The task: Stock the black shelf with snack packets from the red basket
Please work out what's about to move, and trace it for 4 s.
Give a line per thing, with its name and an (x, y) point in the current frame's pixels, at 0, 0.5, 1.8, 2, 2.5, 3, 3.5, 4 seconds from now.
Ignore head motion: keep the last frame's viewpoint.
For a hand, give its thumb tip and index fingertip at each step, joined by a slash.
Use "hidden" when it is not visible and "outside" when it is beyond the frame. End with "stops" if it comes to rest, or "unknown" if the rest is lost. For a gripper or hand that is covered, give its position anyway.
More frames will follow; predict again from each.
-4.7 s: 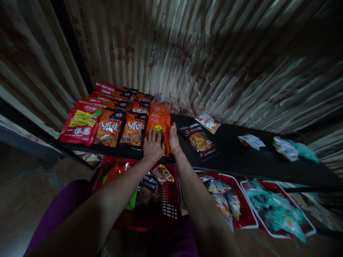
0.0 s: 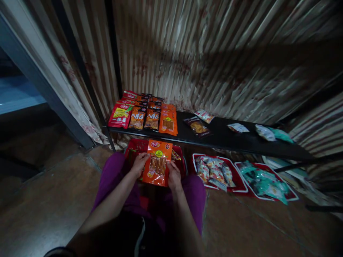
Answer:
orange snack stick packet: (157, 163) (156, 163) (166, 151) (166, 152) (158, 158) (154, 151) (153, 159) (154, 164)
left hand: (151, 154)/(150, 156) (149, 152)/(148, 153) (156, 164)/(155, 159) (155, 165)/(156, 159) (151, 152)/(151, 150) (147, 146)/(148, 145) (146, 143)/(146, 141) (148, 145)/(148, 143)

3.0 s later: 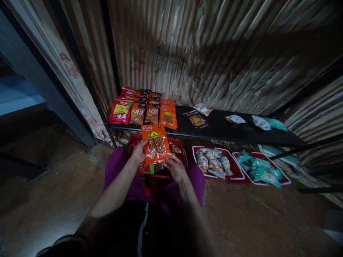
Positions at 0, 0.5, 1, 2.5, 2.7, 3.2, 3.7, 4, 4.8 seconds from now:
orange snack stick packet: (156, 144) (155, 152) (157, 157) (160, 145) (160, 144) (159, 145) (159, 149) stops
left hand: (149, 140)/(150, 139) (148, 137)/(148, 135) (150, 139)/(150, 137) (148, 132)/(147, 132) (146, 130)/(146, 131) (146, 131)/(148, 130) (147, 131)/(149, 131) (147, 132)/(150, 132) (151, 140)/(151, 138)
right hand: (166, 158)/(167, 154) (168, 164)/(169, 160) (171, 165)/(171, 162) (162, 166)/(156, 162) (163, 167)/(157, 161) (172, 162)/(179, 153) (171, 160)/(173, 161) stops

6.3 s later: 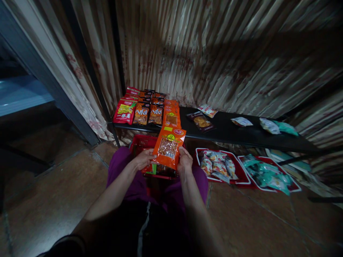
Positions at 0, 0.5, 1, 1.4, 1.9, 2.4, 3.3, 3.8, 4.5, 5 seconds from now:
orange snack stick packet: (168, 147) (167, 145) (167, 137) (171, 140) (168, 145) (163, 148) (165, 150) (171, 147) (176, 129) (176, 117)
left hand: (159, 158)/(161, 153) (159, 157)/(161, 152) (164, 155)/(166, 151) (170, 166)/(175, 158) (156, 151)/(157, 146) (155, 145)/(154, 145) unknown

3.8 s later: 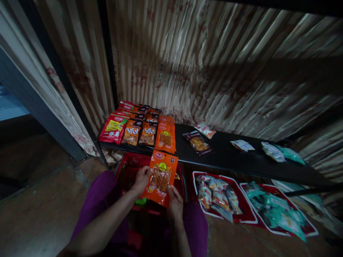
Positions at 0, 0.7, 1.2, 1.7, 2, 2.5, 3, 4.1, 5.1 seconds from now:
orange snack stick packet: (160, 178) (169, 154) (169, 138) (168, 138) (167, 139) (167, 139) (167, 139) (167, 139) (168, 143)
left hand: (153, 169)/(152, 173) (160, 153)/(159, 146) (160, 142)/(164, 136) (163, 146)/(164, 140) (166, 149)/(166, 143) (166, 151)/(165, 144) (167, 152)/(165, 144) stops
right hand: (168, 185)/(166, 183) (176, 157)/(175, 156) (176, 141)/(174, 141) (174, 144)/(174, 141) (174, 144)/(175, 141) (173, 145)/(174, 142) (173, 145)/(173, 142) (173, 144)/(174, 142) (172, 126)/(172, 126)

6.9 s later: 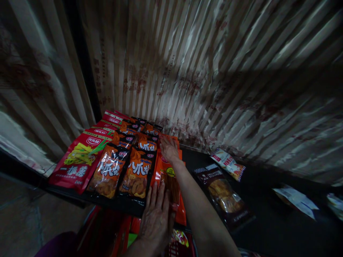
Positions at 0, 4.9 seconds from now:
orange snack stick packet: (169, 186) (178, 177)

